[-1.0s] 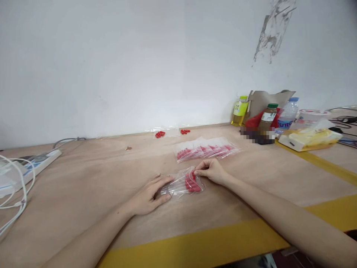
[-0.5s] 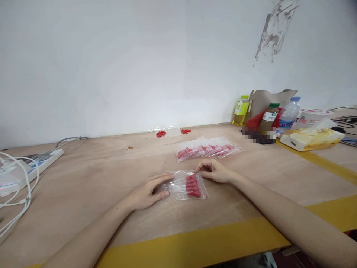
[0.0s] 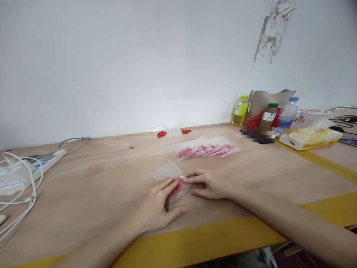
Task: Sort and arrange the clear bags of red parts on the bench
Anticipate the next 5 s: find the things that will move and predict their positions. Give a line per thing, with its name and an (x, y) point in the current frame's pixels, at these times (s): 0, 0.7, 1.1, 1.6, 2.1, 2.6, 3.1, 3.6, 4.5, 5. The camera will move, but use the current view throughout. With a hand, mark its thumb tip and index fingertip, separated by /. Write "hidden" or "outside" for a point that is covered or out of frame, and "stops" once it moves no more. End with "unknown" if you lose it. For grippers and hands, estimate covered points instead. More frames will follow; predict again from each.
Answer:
clear bag of red parts: (172, 181) (165, 159) (166, 160) (166, 159) (164, 159) (162, 157) (163, 158) (164, 158) (140, 158) (137, 161)
clear bag of red parts: (186, 150) (186, 150) (186, 150) (186, 150) (186, 150) (186, 150) (186, 150) (186, 150) (186, 150) (173, 155)
left hand: (180, 207)/(179, 179) (160, 172)/(163, 166) (157, 171)/(160, 171) (157, 170)/(160, 170) (156, 169)/(159, 168) (154, 168)/(159, 167) (152, 168)/(156, 168) (151, 169)/(153, 170) (149, 165)/(150, 161) (167, 165)/(170, 162)
right hand: (193, 194)/(183, 182) (177, 163)/(178, 165) (177, 162)/(180, 166) (178, 162)/(180, 165) (167, 164)/(169, 167) (160, 165)/(162, 168) (170, 162)/(172, 164) (173, 162)/(177, 162) (194, 153)/(189, 152) (180, 163)/(176, 162)

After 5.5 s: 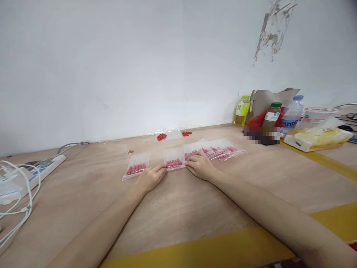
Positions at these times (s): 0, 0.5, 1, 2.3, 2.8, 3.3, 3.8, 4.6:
clear bag of red parts: (173, 159) (172, 159) (171, 159) (171, 160) (150, 161) (146, 164) stops
clear bag of red parts: (192, 151) (192, 151) (192, 151) (192, 152) (183, 157) (179, 159) stops
left hand: (165, 171)/(167, 171) (166, 170)/(167, 171) (163, 170)/(164, 171) (180, 171)/(180, 162) (164, 172)/(164, 163) (175, 171)/(179, 164) (178, 175)/(179, 165) (173, 171)/(175, 172)
right hand: (187, 165)/(186, 166) (177, 167)/(178, 168) (168, 167)/(171, 169) (202, 160)/(194, 152) (189, 165)/(183, 164) (198, 163)/(191, 154) (192, 164)/(193, 166) (190, 169)/(189, 168)

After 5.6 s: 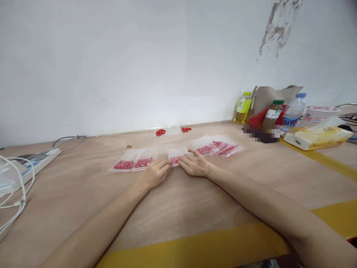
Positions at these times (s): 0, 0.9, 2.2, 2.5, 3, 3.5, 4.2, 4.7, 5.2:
clear bag of red parts: (177, 156) (177, 156) (141, 159) stops
clear bag of red parts: (203, 146) (203, 146) (180, 152) (179, 152) (179, 153) (177, 153) (177, 153) (176, 154) (173, 153)
left hand: (171, 166)/(172, 168) (168, 163)/(175, 158) (174, 165)/(179, 161) (173, 164)/(176, 160) (171, 162)/(175, 163) (171, 162)/(174, 163) (168, 162)/(171, 165) (172, 164)/(174, 155) (162, 156)/(170, 152)
right hand: (182, 162)/(182, 163) (191, 167)/(193, 161) (192, 158)/(186, 156) (193, 157)/(188, 158) (193, 159)/(190, 158) (176, 161)/(177, 162) (190, 157)/(191, 159) (191, 159)/(191, 161) (212, 159)/(204, 149)

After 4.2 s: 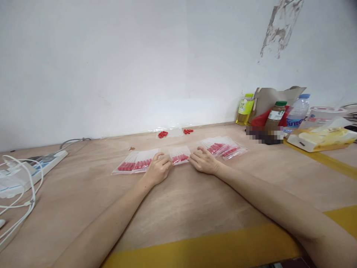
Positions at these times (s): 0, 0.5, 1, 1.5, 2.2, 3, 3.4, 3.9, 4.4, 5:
clear bag of red parts: (179, 155) (178, 156) (175, 155) (142, 158) (138, 159) stops
clear bag of red parts: (210, 146) (210, 146) (210, 146) (206, 149) (184, 156) (184, 154) (184, 154) (184, 155) (186, 155) (181, 154)
left hand: (170, 164)/(173, 166) (175, 166)/(176, 156) (164, 158)/(172, 154) (130, 162)/(137, 157) (181, 169)/(183, 162) (178, 164)/(178, 166) (178, 165)/(181, 164) (178, 165)/(180, 165) (178, 167)/(179, 167) (171, 161)/(182, 154)
right hand: (192, 158)/(193, 161) (193, 161)/(193, 163) (214, 160)/(206, 151) (204, 158)/(198, 158) (192, 164)/(187, 157) (197, 161)/(196, 162) (182, 162)/(182, 164) (188, 161)/(189, 163) (200, 159)/(203, 162) (218, 158)/(213, 148)

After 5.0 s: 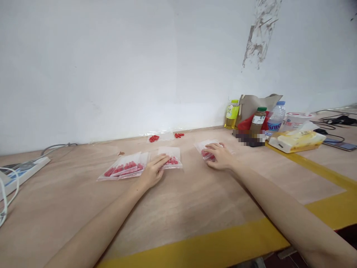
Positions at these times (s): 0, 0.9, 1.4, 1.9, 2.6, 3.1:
clear bag of red parts: (170, 158) (126, 164) stops
clear bag of red parts: (207, 150) (184, 159) (184, 160) (182, 160) stops
left hand: (161, 166)/(172, 158) (124, 172)/(127, 162) (179, 171)/(183, 162) (176, 170)/(180, 170) stops
right hand: (208, 161)/(203, 151) (192, 168)/(186, 159) (192, 162)/(185, 159) (197, 166)/(188, 160) (194, 164)/(192, 166) (184, 168)/(182, 167)

